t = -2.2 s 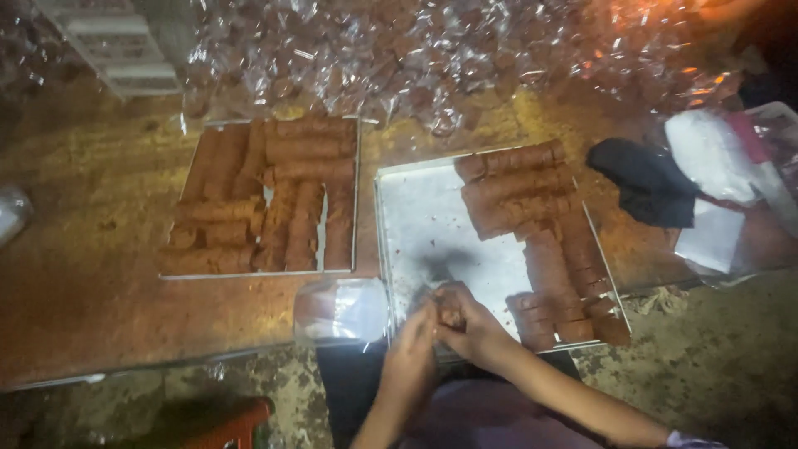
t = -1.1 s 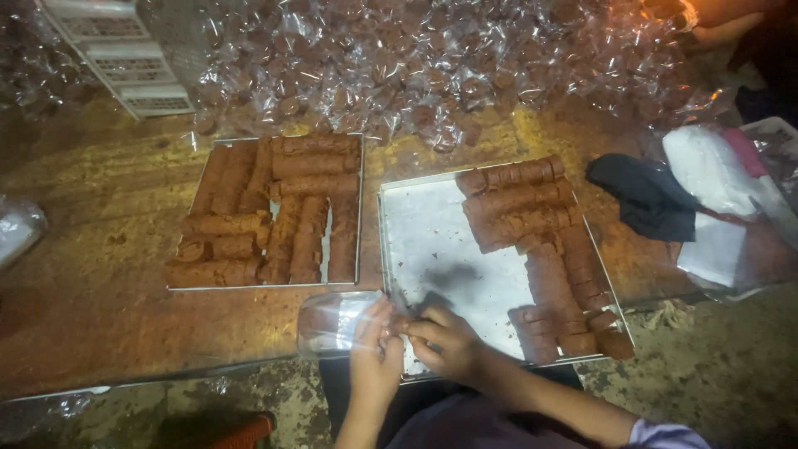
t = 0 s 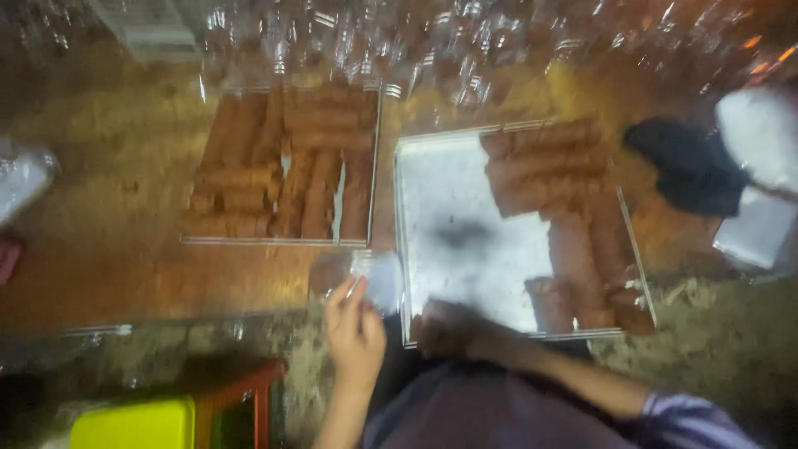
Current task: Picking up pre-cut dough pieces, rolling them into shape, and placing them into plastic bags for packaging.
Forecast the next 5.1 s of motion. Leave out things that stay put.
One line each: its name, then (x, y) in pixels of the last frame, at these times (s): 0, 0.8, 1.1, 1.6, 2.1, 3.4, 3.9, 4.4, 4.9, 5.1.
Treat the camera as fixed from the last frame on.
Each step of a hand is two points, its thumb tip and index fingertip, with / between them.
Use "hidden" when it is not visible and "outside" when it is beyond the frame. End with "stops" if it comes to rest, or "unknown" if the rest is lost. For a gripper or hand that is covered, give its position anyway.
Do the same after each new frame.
brown dough slice: (430, 332) (445, 298) (473, 275) hidden hidden hidden hidden hidden hidden hidden
brown dough slice: hidden (538, 282) (527, 271) (515, 258) (445, 272) (472, 298) (617, 347) hidden hidden hidden
brown dough slice: hidden hidden hidden hidden hidden hidden hidden hidden (492, 302) (505, 270)
small clear plastic bag: (372, 277) (433, 282) (469, 272) hidden hidden hidden hidden hidden hidden hidden
small clear plastic bag: hidden hidden hidden (370, 272) (375, 277) (400, 272) (611, 336) hidden hidden hidden
left hand: (361, 304)/(363, 281) (430, 299)/(435, 273) (449, 319)/(452, 298) (392, 288)/(393, 281) (387, 296)/(400, 281) (416, 288)/(419, 281) (608, 346)/(622, 320) (469, 274)/(471, 257) (372, 298)/(374, 297) (366, 298)/(378, 279)
right hand: (423, 348)/(432, 349) (437, 315)/(429, 289) (487, 288)/(479, 273) (525, 239)/(523, 236) (443, 281)/(443, 250) (481, 307)/(476, 286) (611, 355)/(619, 334) (652, 289)/(676, 243) (505, 314)/(484, 294) (500, 280)/(492, 264)

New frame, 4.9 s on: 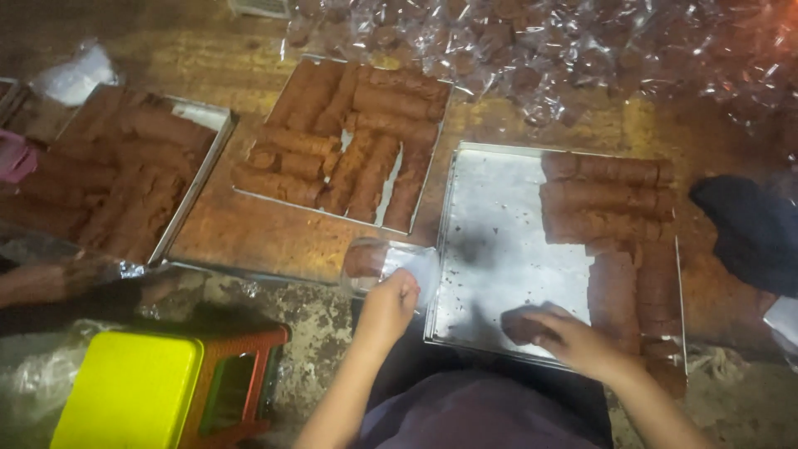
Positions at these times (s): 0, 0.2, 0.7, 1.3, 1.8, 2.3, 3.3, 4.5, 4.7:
brown dough slice: (524, 326) (545, 297) (482, 302) hidden hidden hidden hidden hidden hidden
brown dough slice: (514, 329) (504, 329) (504, 329) (504, 329) (480, 290) (496, 276) hidden hidden hidden
brown dough slice: hidden hidden hidden hidden hidden hidden hidden (493, 294) (509, 302)
small clear plastic bag: (409, 268) (413, 265) (478, 290) hidden hidden hidden hidden hidden hidden
small clear plastic bag: hidden hidden hidden (411, 265) (449, 289) (500, 269) hidden hidden hidden
small clear plastic bag: hidden hidden hidden hidden hidden hidden (410, 267) (454, 258) (493, 277)
left hand: (410, 291)/(412, 291) (407, 289)/(423, 274) (463, 308)/(481, 275) (428, 287)/(419, 289) (457, 313)/(480, 280) (476, 327)/(505, 308) (423, 287)/(422, 287) (472, 296)/(478, 261) (478, 305)/(494, 272)
right hand: (536, 340)/(518, 316) (538, 306)/(532, 288) (478, 318)/(474, 292) (523, 266)/(507, 248) (492, 308)/(490, 296) (484, 298)/(489, 293) (581, 243)/(625, 236) (497, 314)/(488, 279) (505, 326)/(509, 281)

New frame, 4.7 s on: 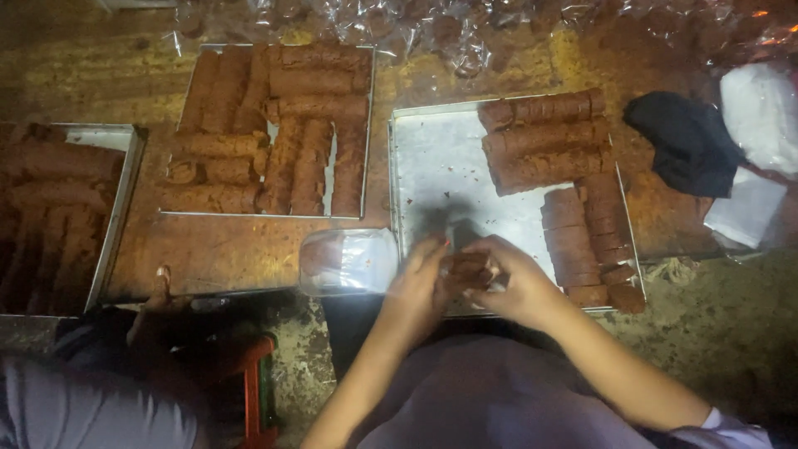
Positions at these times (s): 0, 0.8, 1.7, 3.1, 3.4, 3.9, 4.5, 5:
brown dough slice: (468, 271) (470, 257) (466, 259) (459, 303) (461, 297) hidden hidden hidden
small clear plastic bag: (446, 249) (413, 251) (415, 258) (451, 298) (456, 288) hidden hidden hidden
left hand: (438, 280)/(447, 244) (422, 277)/(424, 249) (423, 284)/(428, 254) (454, 323)/(444, 277) (466, 319)/(468, 287) (498, 343)/(509, 314) (455, 300)/(459, 294) (457, 283)/(464, 279)
right hand: (468, 295)/(463, 249) (469, 281)/(471, 236) (462, 269)/(471, 242) (460, 326)/(475, 296) (465, 311)/(467, 290) (547, 225)/(565, 176) (454, 295)/(448, 283) (448, 298)/(447, 290)

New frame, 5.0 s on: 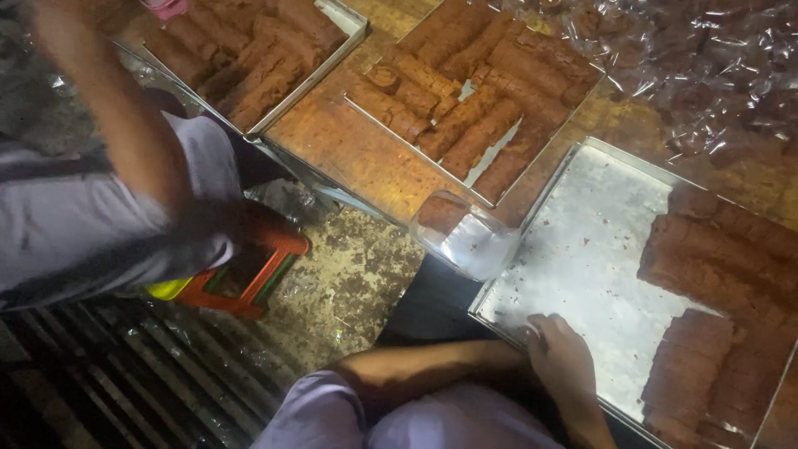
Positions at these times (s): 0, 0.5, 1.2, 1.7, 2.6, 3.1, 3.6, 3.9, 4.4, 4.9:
brown dough slice: hidden hidden hidden hidden (655, 307) (579, 309) (642, 318) hidden hidden hidden
brown dough slice: hidden hidden hidden hidden hidden hidden (573, 287) (572, 283) (543, 282) (598, 297)
small clear plastic bag: hidden hidden hidden (495, 244) (499, 242) (581, 297) (641, 310) hidden hidden hidden
small clear plastic bag: hidden hidden hidden hidden hidden hidden hidden (491, 239) (538, 268) (596, 289)
left hand: (543, 326)/(552, 327) (557, 350)/(567, 353) (520, 364)/(538, 357) (506, 268)/(492, 264) (482, 258)/(499, 259) (557, 320)/(582, 295) (520, 290)/(526, 283) (499, 261)/(499, 261) (528, 286)/(556, 263) (549, 312)/(562, 300)
right hand: (528, 332)/(529, 324) (528, 334)/(529, 325) (682, 368)/(711, 352) (561, 374)/(592, 342) (663, 300)/(658, 299) (577, 330)/(585, 308) (636, 342)/(641, 330) (566, 276)/(568, 270) (542, 300)/(558, 287) (602, 315)/(610, 281)

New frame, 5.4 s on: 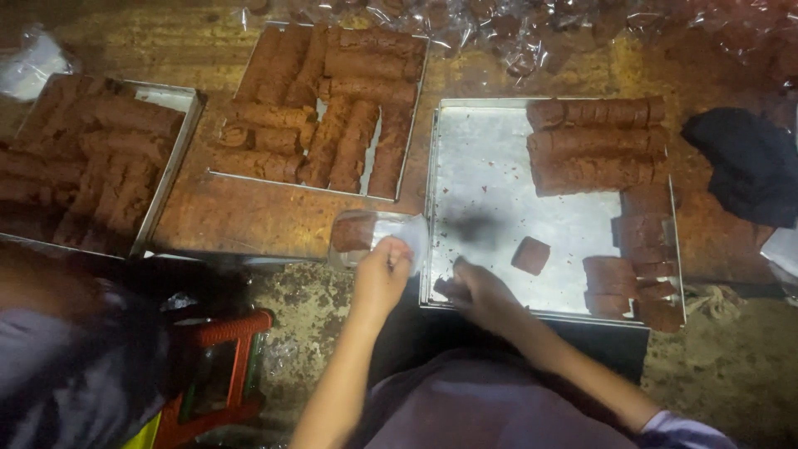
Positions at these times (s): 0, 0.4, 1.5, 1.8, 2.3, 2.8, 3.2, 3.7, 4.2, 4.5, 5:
brown dough slice: (450, 289) (456, 265) hidden hidden hidden hidden hidden hidden hidden hidden hidden
brown dough slice: (531, 256) (531, 256) (501, 267) (529, 240) (528, 274) hidden hidden hidden hidden hidden hidden
brown dough slice: hidden hidden (489, 273) (487, 268) (487, 268) (487, 268) (505, 265) (503, 280) hidden hidden hidden
small clear plastic bag: (399, 239) (448, 250) hidden hidden hidden hidden hidden hidden hidden hidden hidden
small clear plastic bag: hidden hidden (405, 238) (418, 232) (509, 249) hidden hidden hidden hidden hidden hidden
small clear plastic bag: hidden hidden hidden hidden hidden (401, 233) (404, 237) (494, 273) hidden hidden hidden
left hand: (411, 255)/(413, 253) (443, 270)/(458, 241) (418, 262)/(422, 255) (426, 265)/(438, 248) (514, 263)/(513, 253) (416, 254)/(420, 250) (402, 255)/(418, 245) (487, 295)/(497, 269) (411, 254)/(410, 245) (396, 254)/(403, 253) (389, 252)/(405, 235)
right hand: (456, 285)/(459, 272) (452, 275)/(452, 263) (507, 287)/(499, 266) (535, 263)/(522, 233) (504, 289)/(501, 262) (494, 284)/(484, 249) (520, 278)/(501, 256) (490, 286)/(488, 247) (596, 293)/(606, 243) (625, 316)/(596, 258) (504, 287)/(490, 254)

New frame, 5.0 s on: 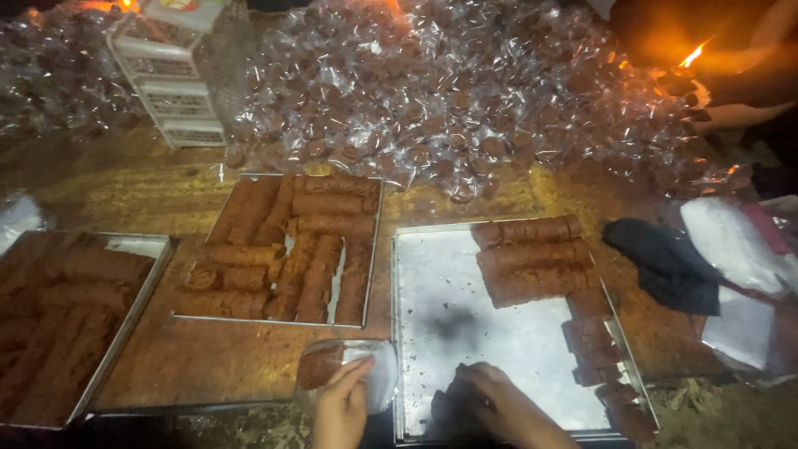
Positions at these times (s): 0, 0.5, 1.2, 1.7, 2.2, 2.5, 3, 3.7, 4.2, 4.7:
brown dough slice: (465, 380) (471, 375) (470, 363) (500, 343) (483, 350) (456, 377) (466, 184) hidden hidden hidden
brown dough slice: hidden (464, 392) (461, 394) (461, 394) (461, 394) (461, 394) (461, 394) (491, 376) (538, 350) (517, 363)
small clear plastic bag: (372, 365) (370, 364) (377, 357) (387, 353) (412, 355) (445, 356) (466, 182) hidden hidden hidden
left hand: (358, 385)/(373, 364) (373, 390)/(396, 368) (379, 376)/(399, 359) (389, 372)/(401, 345) (417, 395)/(429, 356) (432, 385)/(442, 354) (389, 372)/(386, 359) (380, 380)/(376, 379) (375, 381)/(377, 378) (368, 379)/(375, 378)
right hand: (479, 409)/(459, 374) (487, 375)/(475, 354) (480, 384)/(464, 358) (496, 351)/(506, 342) (483, 367)/(490, 349) (449, 395)/(435, 378) (490, 307)/(514, 263) (498, 391)/(491, 364) (539, 364)/(555, 342) (544, 351)/(545, 350)

